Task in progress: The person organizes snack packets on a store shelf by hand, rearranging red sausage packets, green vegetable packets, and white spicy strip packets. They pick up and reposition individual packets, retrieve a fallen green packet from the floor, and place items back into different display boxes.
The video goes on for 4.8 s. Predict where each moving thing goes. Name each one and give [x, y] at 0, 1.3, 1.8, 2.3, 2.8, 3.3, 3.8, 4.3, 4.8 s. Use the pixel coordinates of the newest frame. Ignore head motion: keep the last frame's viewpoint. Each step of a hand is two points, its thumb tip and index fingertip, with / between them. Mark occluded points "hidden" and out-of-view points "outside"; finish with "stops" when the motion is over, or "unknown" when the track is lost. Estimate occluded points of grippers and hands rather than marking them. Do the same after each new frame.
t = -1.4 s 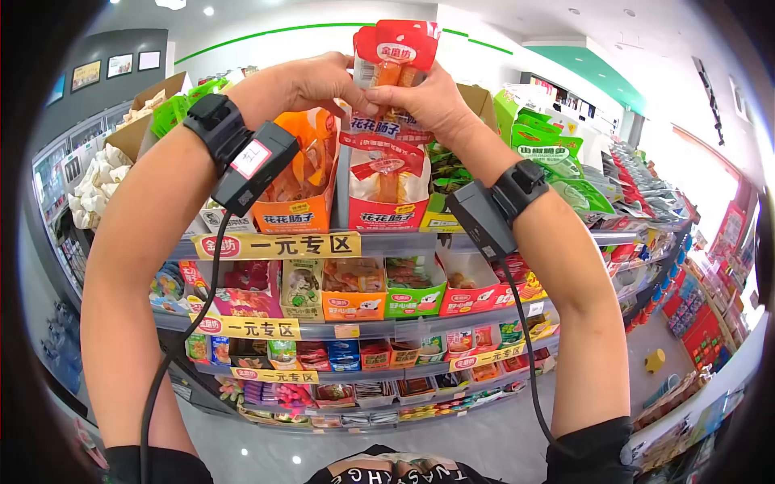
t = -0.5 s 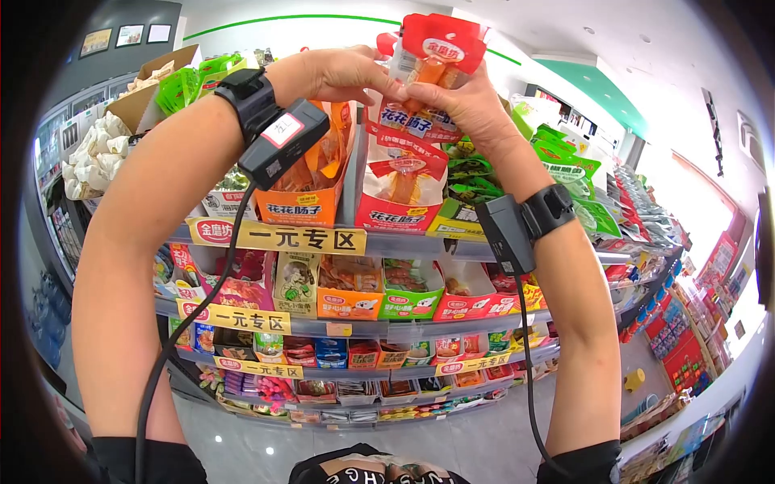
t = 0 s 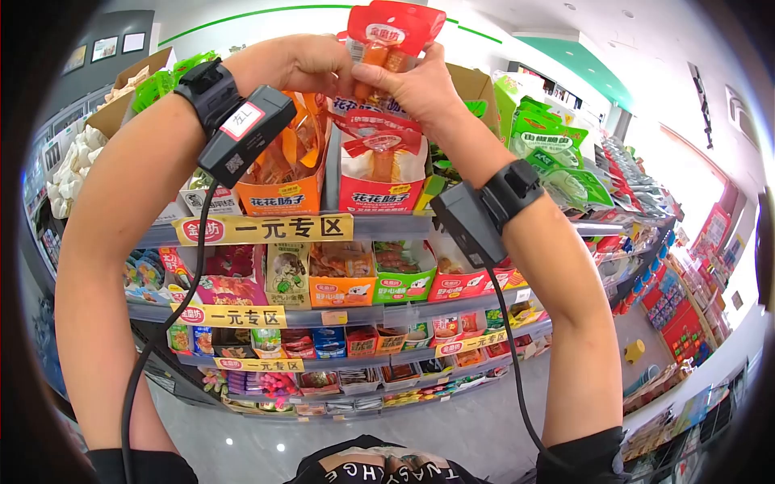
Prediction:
bunch of red sausage packets: [386, 65] [386, 72] [388, 77] [392, 94] [397, 118] [400, 106] [399, 103] [387, 106] [397, 104]
left hand: [348, 88]/[368, 78] [358, 106]/[372, 94] [363, 100]/[374, 91] [345, 78]/[367, 54] [374, 93]/[382, 66] [370, 82]/[396, 76] [396, 75]/[396, 63] [342, 136]/[370, 93] [407, 283]/[423, 255]
right hand: [356, 69]/[403, 47] [362, 88]/[408, 51] [366, 107]/[391, 73] [412, 89]/[424, 60] [417, 137]/[418, 121] [427, 113]/[415, 92] [438, 113]/[432, 92] [416, 124]/[403, 87] [407, 95]/[389, 82]

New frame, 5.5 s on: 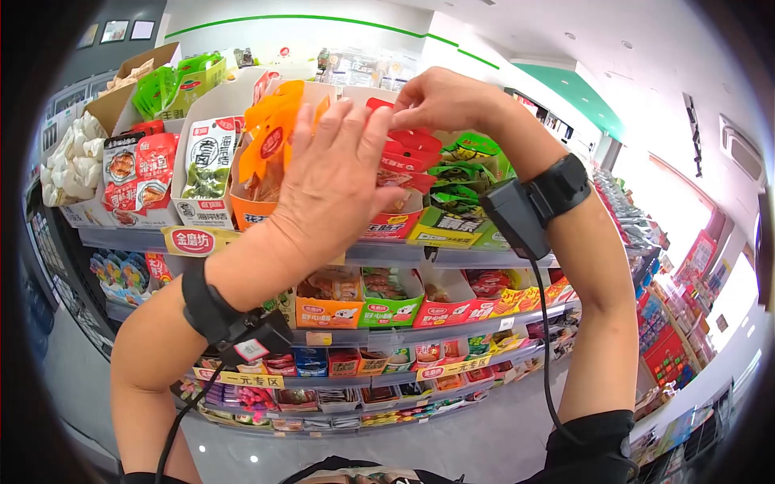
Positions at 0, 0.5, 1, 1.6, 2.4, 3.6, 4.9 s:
bunch of red sausage packets: [409, 145] [411, 149] [395, 131] [391, 136] [405, 152] [402, 132] [392, 139]
left hand: [382, 186]/[395, 113] [374, 190]/[403, 152] [374, 188]/[404, 159] [345, 138]/[349, 131] [386, 140]/[381, 134] [380, 112]/[388, 101] [369, 123]/[375, 115]
right hand: [391, 127]/[409, 118] [397, 132]/[410, 128] [423, 145]/[429, 135] [428, 149]/[423, 142] [408, 143]/[412, 140] [434, 140]/[426, 122] [419, 126]/[407, 122]

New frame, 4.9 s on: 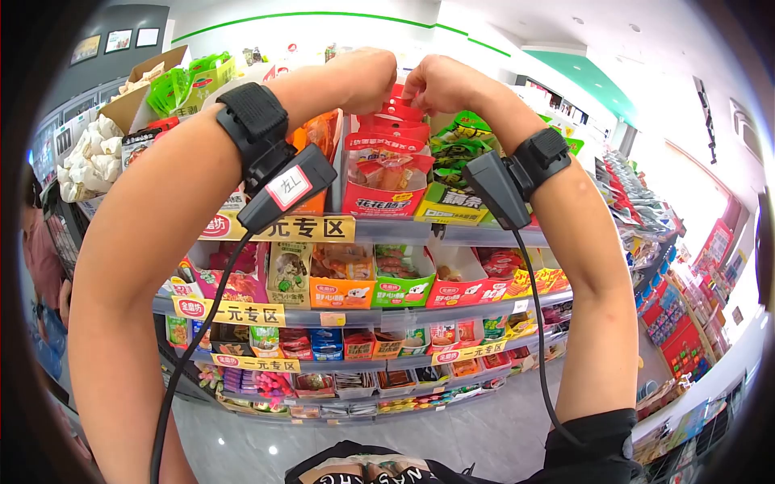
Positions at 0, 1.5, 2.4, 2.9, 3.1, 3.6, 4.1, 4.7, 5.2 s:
green lotus root snack packet: hidden hidden hidden [479, 131] [479, 131] [473, 129] [509, 124] [540, 97] [531, 71]
left hand: [370, 106]/[376, 98] [304, 312]/[313, 297] [407, 248]/[429, 226] [379, 254]/[413, 224] [385, 263]/[419, 232] [375, 257]/[409, 227] [390, 262]/[409, 233] [462, 120]/[453, 104] [444, 124]/[446, 118]
right hand: [419, 107]/[408, 104] [404, 82]/[395, 83] [406, 93]/[395, 91] [473, 58]/[464, 55] [492, 105]/[492, 98] [506, 163]/[512, 155] [533, 110]/[527, 97] [574, 65]/[572, 55] [564, 38]/[561, 25]

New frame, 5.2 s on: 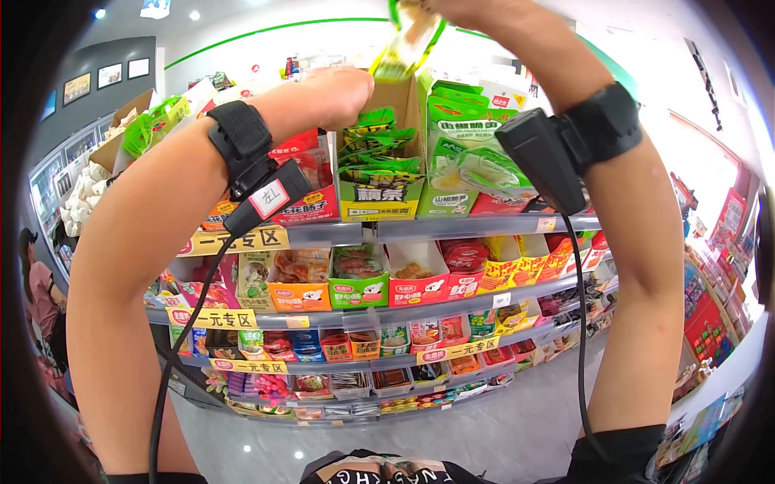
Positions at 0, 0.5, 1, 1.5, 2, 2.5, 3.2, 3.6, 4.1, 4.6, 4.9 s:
green lotus root snack packet: [409, 39] [386, 90] [372, 85] [372, 87] hidden hidden hidden hidden hidden hidden hidden
bunch of green lotus root snack packets: [369, 123] [371, 113] [360, 113] [363, 115] [390, 108] [392, 92] [385, 96] [384, 100] [382, 104] [389, 105] [389, 83]
green and yellow lotus root snack packet: hidden hidden hidden hidden hidden hidden [360, 117] [374, 93] [392, 64] [396, 60] [388, 57]
left hand: [345, 122]/[348, 115] [350, 106]/[351, 101] [351, 84]/[354, 79] [346, 96]/[344, 90] [392, 72]/[391, 58] [380, 134]/[385, 124] [359, 75]/[360, 69] unknown
right hand: outside [389, 92]/[388, 80] [355, 93]/[351, 75] [354, 117]/[374, 89] [396, 92]/[402, 75] [391, 93]/[396, 80] [392, 85]/[392, 74] unknown

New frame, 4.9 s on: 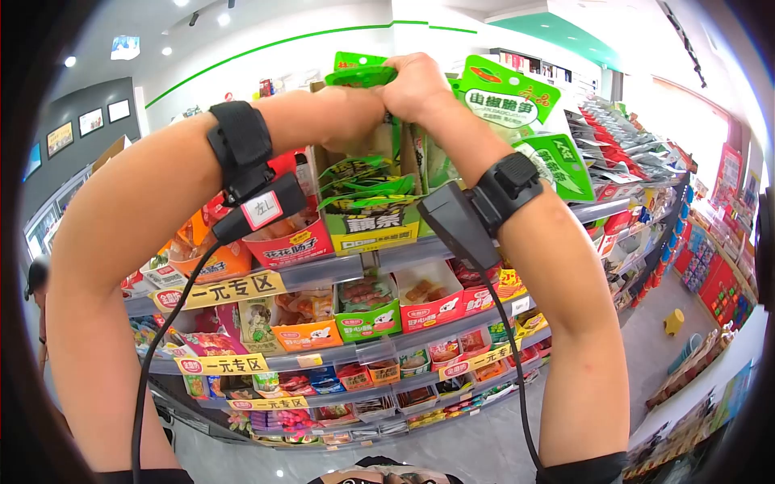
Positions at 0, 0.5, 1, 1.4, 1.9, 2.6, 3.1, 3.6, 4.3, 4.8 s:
bunch of green lotus root snack packets: [366, 91] [363, 93] [372, 87] [354, 92] [361, 95] [368, 128] [359, 122] [353, 140] [348, 141] [354, 129]
green and yellow lotus root snack packet: [360, 62] [357, 65] [359, 37] [331, 43] [337, 42] hidden hidden hidden hidden hidden
left hand: [355, 151]/[354, 136] [359, 156]/[368, 150] [338, 130]/[341, 122] [330, 143]/[339, 133] [336, 154]/[348, 151] [339, 183]/[354, 161] [329, 172]/[354, 164] [322, 127]/[337, 121] [344, 121]/[348, 110] [343, 164]/[350, 149]
right hand: [365, 92]/[380, 74] [364, 98]/[376, 79] [366, 63]/[374, 58] [353, 63]/[358, 54] [349, 65]/[361, 55] [352, 122]/[353, 100] [352, 125]/[361, 84] [371, 116]/[364, 104] [354, 144]/[354, 118] [373, 146]/[369, 116]

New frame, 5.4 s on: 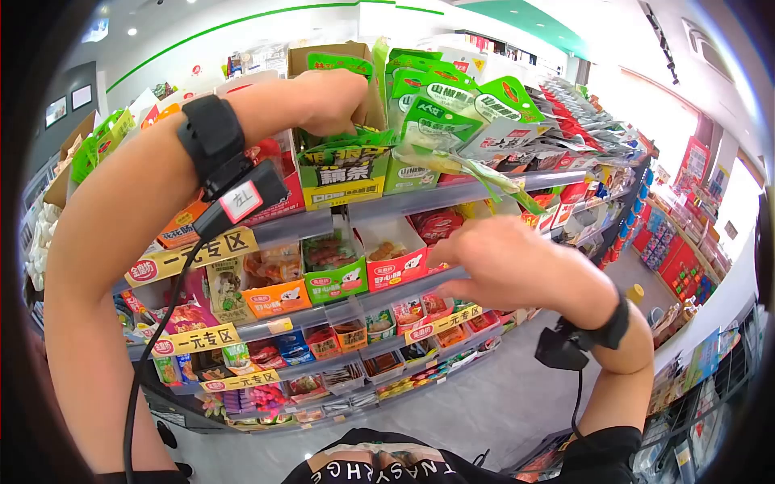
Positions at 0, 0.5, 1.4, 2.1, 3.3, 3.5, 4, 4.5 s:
bunch of green lotus root snack packets: [341, 75] [356, 89] hidden hidden [368, 82] [367, 81] [344, 109] [318, 110]
green and clear bamboo shoot packet: [478, 177] [484, 128] [497, 156] [438, 97] [434, 87] stops
left hand: [346, 133]/[348, 126] [307, 122]/[303, 110] [417, 117]/[429, 105] [399, 119]/[399, 110] [309, 125]/[352, 93] [312, 127]/[353, 96] [346, 102]/[325, 118] [323, 87]/[329, 82]
right hand: [449, 292]/[443, 262] [434, 143]/[456, 148] [458, 203]/[471, 200] [454, 102]/[459, 107] [390, 176]/[389, 138] [364, 158]/[361, 116] [361, 159]/[363, 141] [358, 161]/[360, 137]

